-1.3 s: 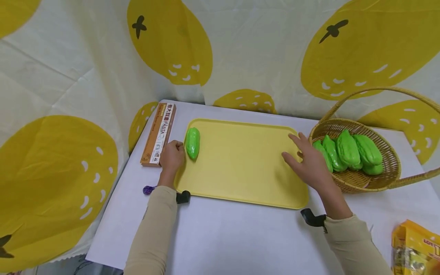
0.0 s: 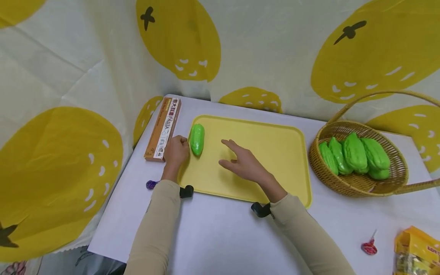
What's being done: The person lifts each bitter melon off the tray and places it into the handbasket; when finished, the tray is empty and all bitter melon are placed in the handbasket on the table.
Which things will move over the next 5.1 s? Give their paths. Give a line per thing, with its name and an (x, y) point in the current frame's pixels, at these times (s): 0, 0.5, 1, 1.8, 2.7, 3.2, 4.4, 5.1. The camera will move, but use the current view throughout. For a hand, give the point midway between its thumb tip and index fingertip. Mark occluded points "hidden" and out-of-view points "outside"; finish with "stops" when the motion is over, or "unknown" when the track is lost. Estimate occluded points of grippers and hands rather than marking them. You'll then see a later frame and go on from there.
green bitter melon: (197, 140) (197, 140) (197, 140) (196, 137) (201, 140) (215, 139) (280, 131) (336, 139)
right hand: (225, 152) (216, 149) (200, 143) (194, 145) (200, 148) (213, 149) (278, 140) (333, 145)

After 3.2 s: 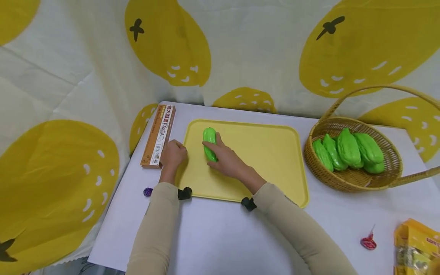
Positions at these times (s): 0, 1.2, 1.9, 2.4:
green bitter melon: (210, 144) (272, 131) (328, 136) (329, 144)
right hand: (209, 153) (271, 141) (326, 142) (328, 150)

